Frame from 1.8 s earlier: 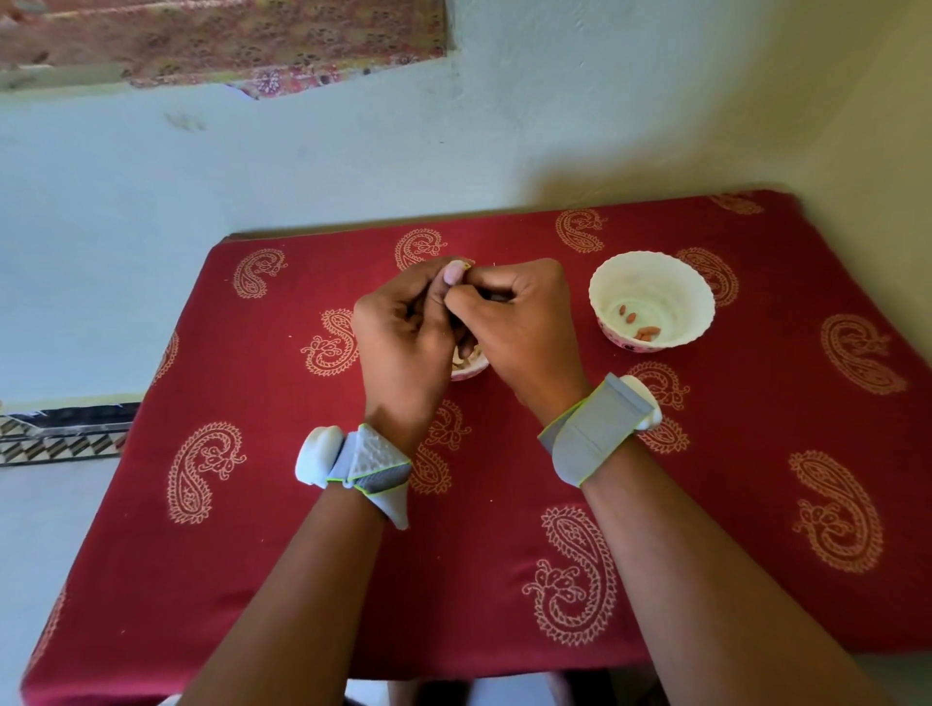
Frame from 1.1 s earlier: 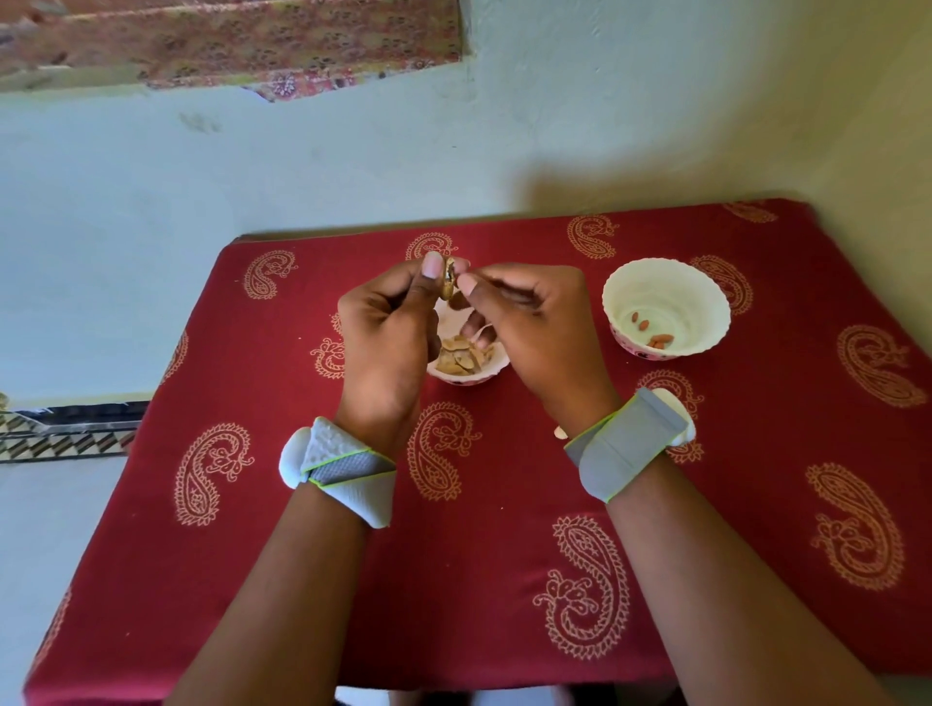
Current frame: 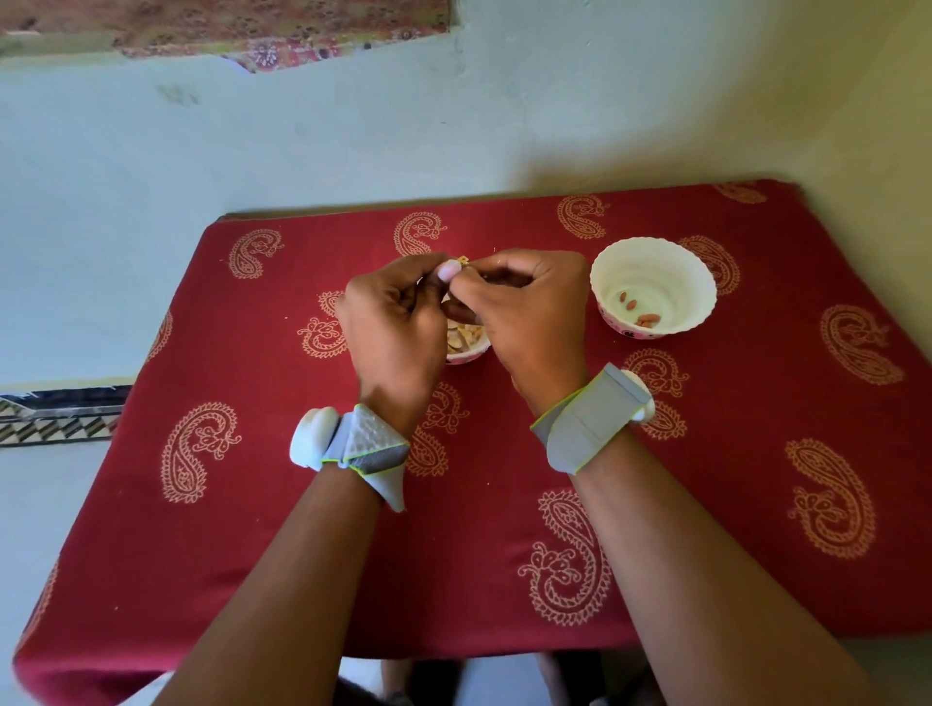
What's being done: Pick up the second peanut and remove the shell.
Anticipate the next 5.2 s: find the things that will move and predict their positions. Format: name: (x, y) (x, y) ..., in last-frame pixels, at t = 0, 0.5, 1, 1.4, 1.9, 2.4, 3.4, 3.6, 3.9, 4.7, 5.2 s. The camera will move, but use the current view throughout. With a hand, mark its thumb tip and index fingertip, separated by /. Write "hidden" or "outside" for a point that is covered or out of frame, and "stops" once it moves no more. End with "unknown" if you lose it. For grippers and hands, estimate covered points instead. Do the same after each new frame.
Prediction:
peanut in tan shell: (462, 263) (464, 269) (446, 271) (444, 267) (453, 265) (463, 266) (448, 269) (448, 283) (457, 282) (458, 286) (440, 280)
left hand: (437, 268)/(452, 268) (438, 271)/(456, 265) (431, 259)/(447, 276) (430, 255)/(445, 276) (455, 275)/(452, 260) (443, 274)/(460, 272) (444, 275)/(456, 281) (455, 284)/(455, 273) (445, 285)/(455, 290) (441, 292)/(455, 285) (433, 290)/(443, 279)
right hand: (456, 273)/(457, 279) (457, 274)/(459, 285) (464, 285)/(458, 283) (472, 270)/(458, 265) (464, 275)/(465, 264) (460, 278)/(468, 271) (471, 280)/(463, 273) (470, 278)/(460, 275) (480, 289)/(464, 299) (482, 292)/(468, 295) (483, 291)/(473, 290)

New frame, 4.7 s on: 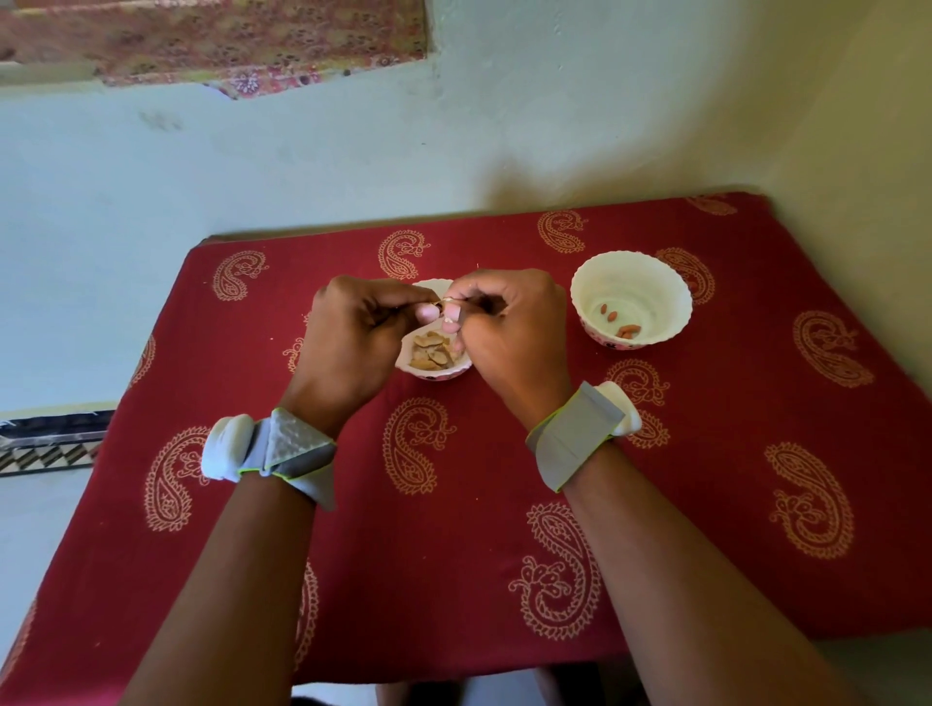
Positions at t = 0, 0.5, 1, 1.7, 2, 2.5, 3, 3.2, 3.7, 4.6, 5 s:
peanut in tan shell: (441, 303) (424, 298) (411, 294) (431, 290) (441, 290) hidden hidden hidden (433, 282) (427, 278) (425, 290)
left hand: (424, 310)/(439, 302) (417, 308)/(426, 297) (408, 300)/(408, 286) (420, 292)/(427, 273) (426, 287)/(440, 269) (432, 287)/(448, 306) (430, 282)/(447, 310) (428, 282)/(447, 318) (418, 276)/(439, 315) (414, 267)/(421, 298) (386, 263)/(404, 284)
right hand: (465, 309)/(451, 312) (466, 308)/(456, 307) (468, 295)/(444, 288) (438, 299)/(439, 295) (446, 302)/(441, 296) (450, 297)/(445, 295) (453, 295)/(447, 295) (446, 296)/(443, 294) (448, 288)/(445, 278) (432, 290)/(439, 258) (445, 287)/(434, 269)

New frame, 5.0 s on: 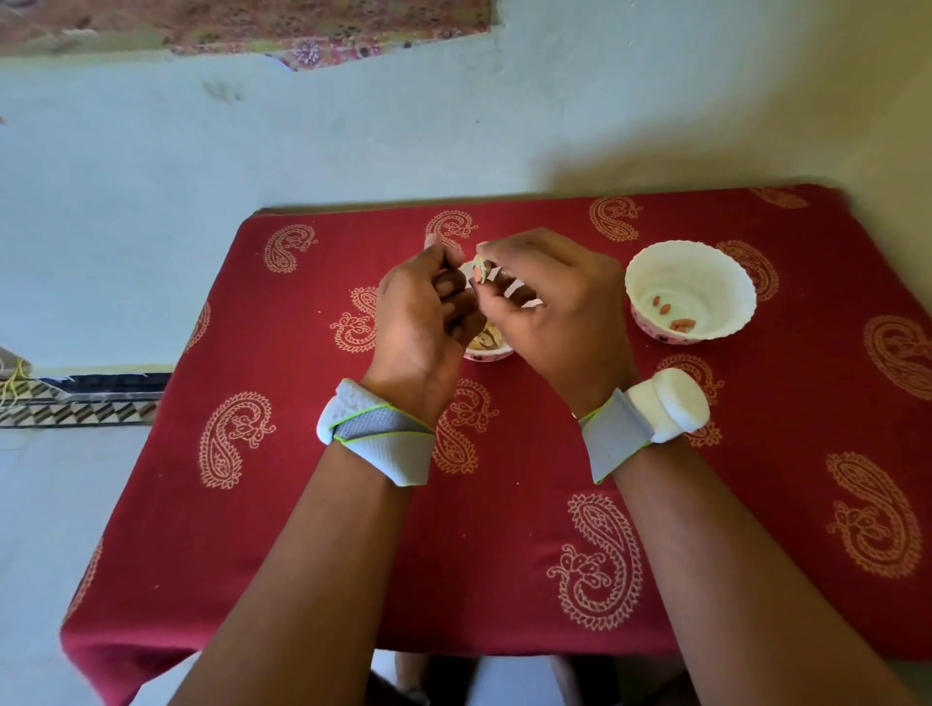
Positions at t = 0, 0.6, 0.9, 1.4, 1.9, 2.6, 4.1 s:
peanut in tan shell: (479, 271) (486, 254) (478, 254) hidden hidden hidden (465, 251)
left hand: (440, 242)/(460, 264) (474, 220)/(475, 261) (461, 226)/(473, 259) (473, 236)/(456, 272) (470, 241)/(453, 264) (465, 230)/(470, 264) (448, 229)/(449, 266)
right hand: (500, 269)/(491, 250) (496, 258)/(488, 244) (490, 258)/(473, 244) (497, 255)/(487, 274) (487, 254)/(473, 284) (501, 258)/(483, 247) (499, 277)/(492, 261)

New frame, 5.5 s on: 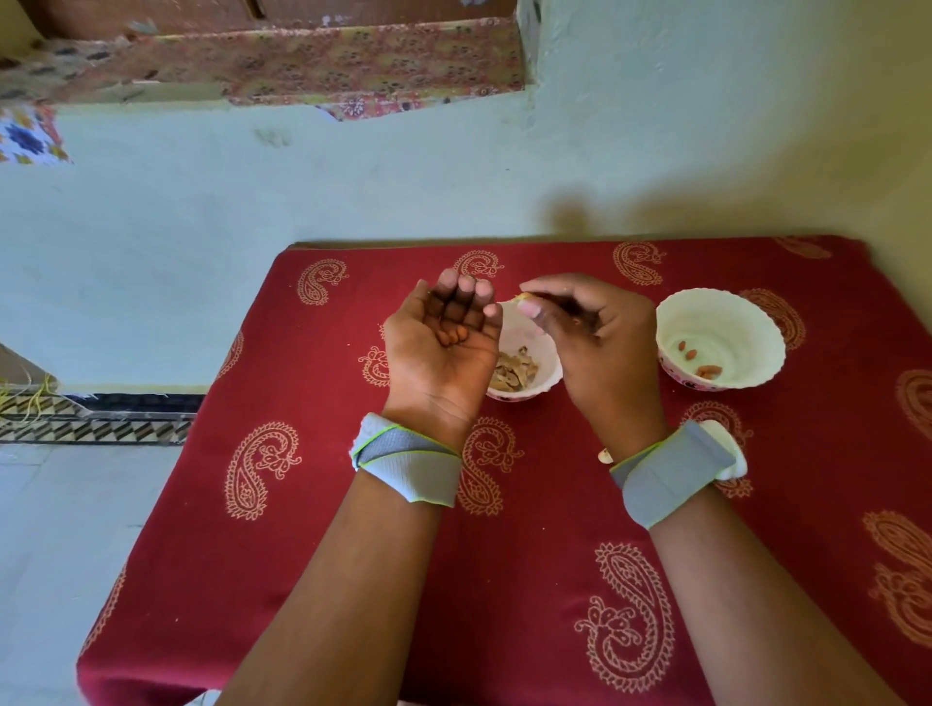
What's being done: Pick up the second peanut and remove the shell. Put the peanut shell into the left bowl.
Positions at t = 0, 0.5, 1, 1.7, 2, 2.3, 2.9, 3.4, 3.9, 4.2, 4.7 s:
peanut in tan shell: hidden hidden (631, 462) (631, 462) (599, 407) (573, 318) (538, 292) (540, 300) (524, 307) (529, 309) (519, 318)
reddish peanut kernels: (451, 335) (441, 336) (544, 340) (683, 347) stops
left hand: (440, 280)/(463, 277) (435, 280)/(454, 279) (668, 227)/(712, 251) (589, 242)/(626, 278) (566, 256)/(585, 290) (564, 301)/(560, 306) (517, 298)/(530, 303) (524, 300)/(527, 281) (525, 332)/(538, 291) (520, 309)/(544, 302) (516, 332)/(530, 314)
right hand: (532, 302)/(530, 290) (528, 321)/(524, 306) (783, 282)/(772, 272) (615, 436)/(616, 418) (611, 403)/(597, 406) (576, 323)/(577, 319) (536, 303)/(537, 283) (541, 312)/(538, 295) (546, 323)/(528, 303) (536, 317)/(525, 314) (538, 326)/(521, 317)

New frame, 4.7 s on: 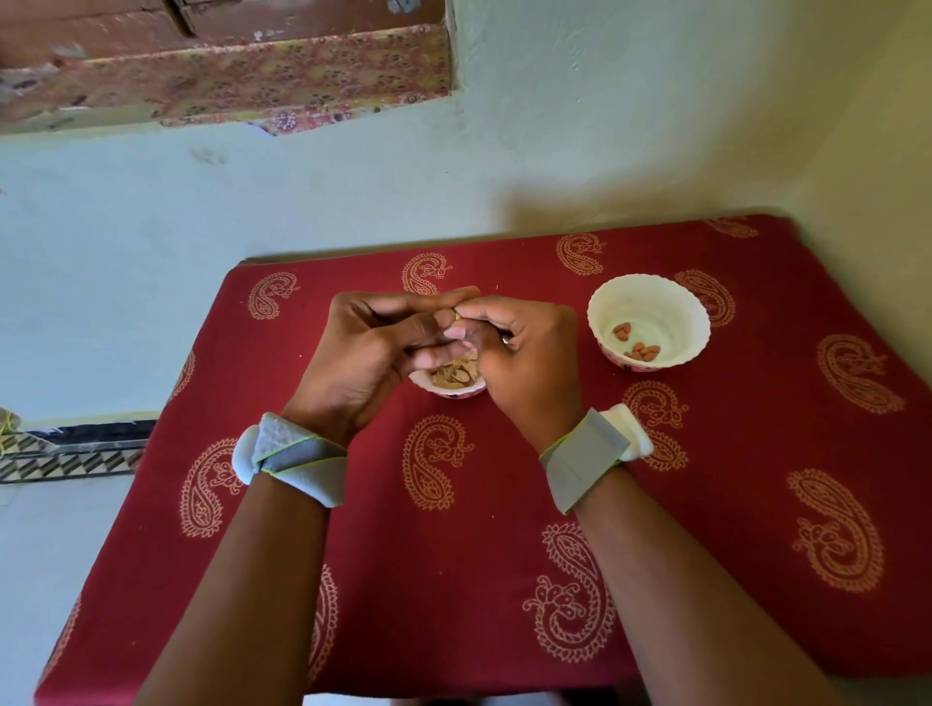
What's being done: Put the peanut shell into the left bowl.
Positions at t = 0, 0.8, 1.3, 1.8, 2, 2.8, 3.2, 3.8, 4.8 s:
peanut in tan shell: (453, 316) (448, 322) hidden hidden hidden hidden (462, 307) (457, 301) (464, 290)
left hand: (450, 330)/(463, 311) (447, 332)/(444, 345) (451, 331)/(445, 347) (459, 329)/(451, 338) (458, 333)/(450, 343) (458, 331)/(450, 339) (447, 320)/(461, 315) (443, 306)/(455, 302) (437, 309)/(443, 309)
right hand: (474, 322)/(457, 315) (459, 328)/(464, 326) (459, 333)/(458, 334) (482, 333)/(452, 316) (483, 332)/(449, 315) (478, 320)/(458, 317) (472, 314)/(467, 312) (472, 305)/(470, 297) (464, 296)/(473, 290)

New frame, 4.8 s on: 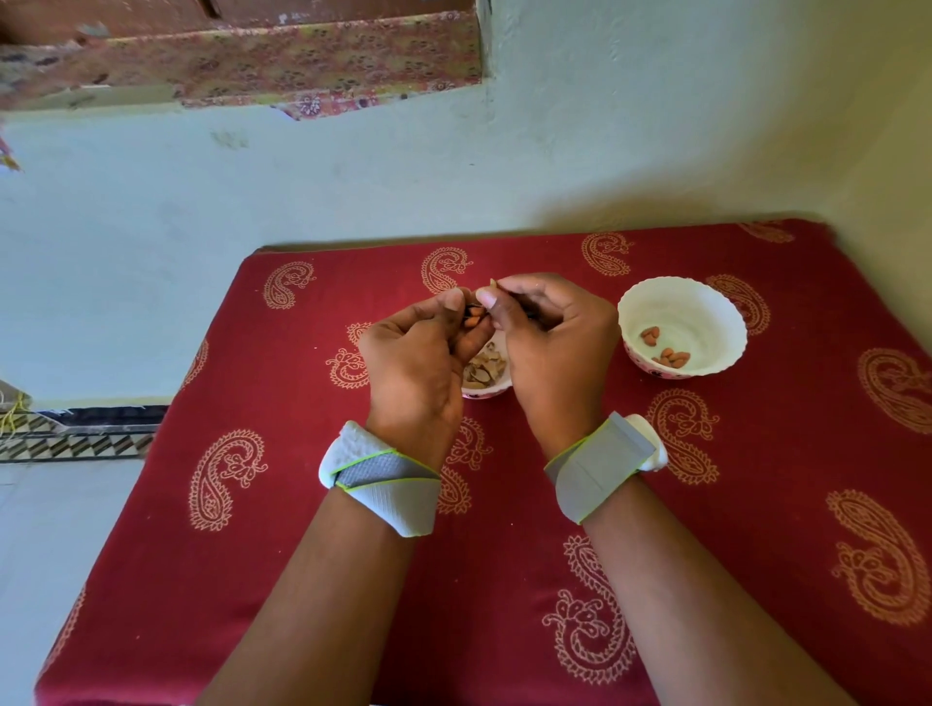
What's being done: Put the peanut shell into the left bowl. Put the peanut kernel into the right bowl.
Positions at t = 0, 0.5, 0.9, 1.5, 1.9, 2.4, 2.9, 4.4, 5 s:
peanut in tan shell: hidden hidden hidden hidden (610, 446) (567, 374) (519, 294) (495, 311) hidden
reddish peanut kernels: (472, 316) (440, 306) (477, 307) (543, 342) hidden hidden hidden hidden hidden
left hand: (461, 306)/(467, 305) (426, 297)/(435, 295) (460, 291)/(470, 291) (466, 301)/(496, 288) (487, 327)/(508, 310) (632, 417)/(636, 408) (500, 296)/(507, 292) (484, 311)/(493, 294) (485, 328)/(482, 318)
right hand: (490, 293)/(500, 287) (487, 316)/(491, 320) (522, 270)/(481, 286) (556, 281)/(497, 272) (722, 243)/(666, 246) (736, 247)/(686, 260) (532, 309)/(530, 270) (508, 317)/(481, 329) (506, 326)/(492, 351)

